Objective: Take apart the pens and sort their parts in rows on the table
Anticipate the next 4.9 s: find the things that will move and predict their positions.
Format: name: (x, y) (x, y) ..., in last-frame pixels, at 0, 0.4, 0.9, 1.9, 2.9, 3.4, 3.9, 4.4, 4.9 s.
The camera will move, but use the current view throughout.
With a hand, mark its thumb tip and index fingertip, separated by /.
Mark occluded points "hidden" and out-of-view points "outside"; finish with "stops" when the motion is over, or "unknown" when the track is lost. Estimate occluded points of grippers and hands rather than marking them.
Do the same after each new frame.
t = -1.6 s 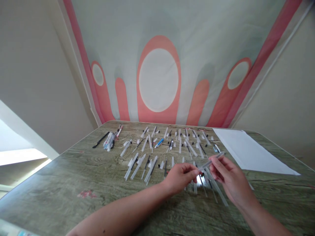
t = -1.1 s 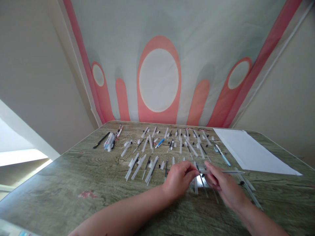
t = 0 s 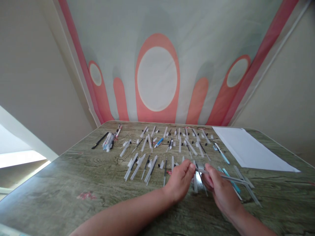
clear pen with dark refill: (220, 176) (220, 175) (220, 175) (220, 175) (209, 163) stops

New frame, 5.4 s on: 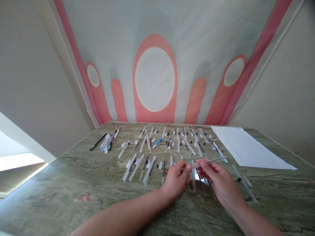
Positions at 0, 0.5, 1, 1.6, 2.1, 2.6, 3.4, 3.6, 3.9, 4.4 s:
clear pen with dark refill: (208, 163) (208, 162) (209, 162) (209, 162) (210, 161) (210, 161) (205, 157) (207, 160) (213, 157) (219, 131)
left hand: (191, 166)/(190, 174) (190, 165)/(189, 175) (191, 166)/(190, 176) (190, 165)/(190, 176) (190, 165)/(190, 171) (192, 167)/(192, 170) (194, 166)/(190, 170) (197, 169)/(193, 173) (198, 169)/(194, 173) (198, 175)/(198, 174)
right hand: (203, 164)/(199, 162) (203, 163)/(199, 162) (204, 163)/(199, 163) (204, 163)/(199, 162) (205, 162)/(200, 161) (205, 162)/(200, 161) (204, 163)/(198, 162) (204, 162)/(201, 166) (210, 158)/(206, 162) (217, 132)/(217, 132)

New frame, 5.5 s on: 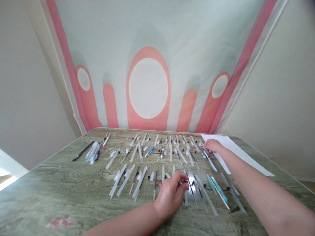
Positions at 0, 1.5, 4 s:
left hand: (187, 186)/(188, 183) (196, 201)/(200, 204) (104, 151)/(99, 153)

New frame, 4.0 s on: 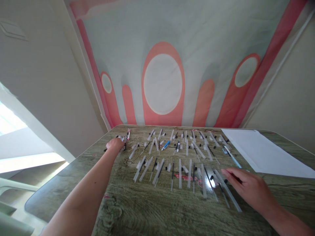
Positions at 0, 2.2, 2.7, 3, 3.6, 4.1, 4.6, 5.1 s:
clear pen with black end plug: (121, 140) hidden (215, 181) (204, 178) (204, 173) (225, 151) (214, 171) (203, 168)
right hand: (226, 176)/(224, 174) (208, 173)/(198, 180) (227, 165)/(216, 170) (204, 185)/(202, 175) (205, 179)/(203, 172) (218, 147)/(218, 148) (213, 168)/(205, 170) (214, 174)/(205, 166)

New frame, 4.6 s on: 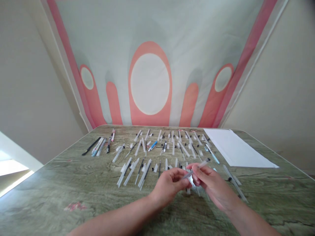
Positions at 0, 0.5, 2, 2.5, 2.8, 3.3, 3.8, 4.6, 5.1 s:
clear pen with black end plug: (196, 169) (187, 168) (183, 215) (183, 210) (183, 212) (180, 183) (179, 170) (178, 167) (177, 166)
left hand: (190, 181)/(190, 176) (175, 161)/(175, 160) (194, 188)/(191, 190) (191, 185)/(187, 186) (190, 185)/(187, 186) (175, 162)/(175, 163) (175, 162)/(179, 160) (177, 166)/(182, 165) (177, 167)/(179, 167)
right hand: (196, 167)/(189, 169) (197, 172)/(189, 165) (198, 167)/(195, 173) (205, 156)/(205, 158) (205, 157)/(204, 159) (195, 171)/(192, 180) (188, 182)/(187, 195) stops

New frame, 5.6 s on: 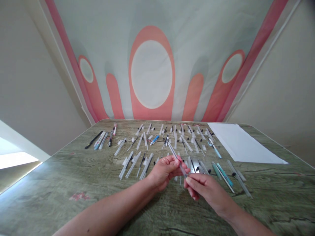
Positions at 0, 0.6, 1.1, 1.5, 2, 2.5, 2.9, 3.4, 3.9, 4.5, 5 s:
right hand: (187, 179)/(187, 191) (188, 177)/(185, 185) (188, 176)/(185, 185) (189, 175)/(184, 184) (189, 175)/(184, 183) (189, 176)/(184, 184) (188, 175)/(184, 184) (189, 176)/(184, 183) (188, 177)/(185, 185) (189, 177)/(186, 186) (187, 178)/(188, 187)

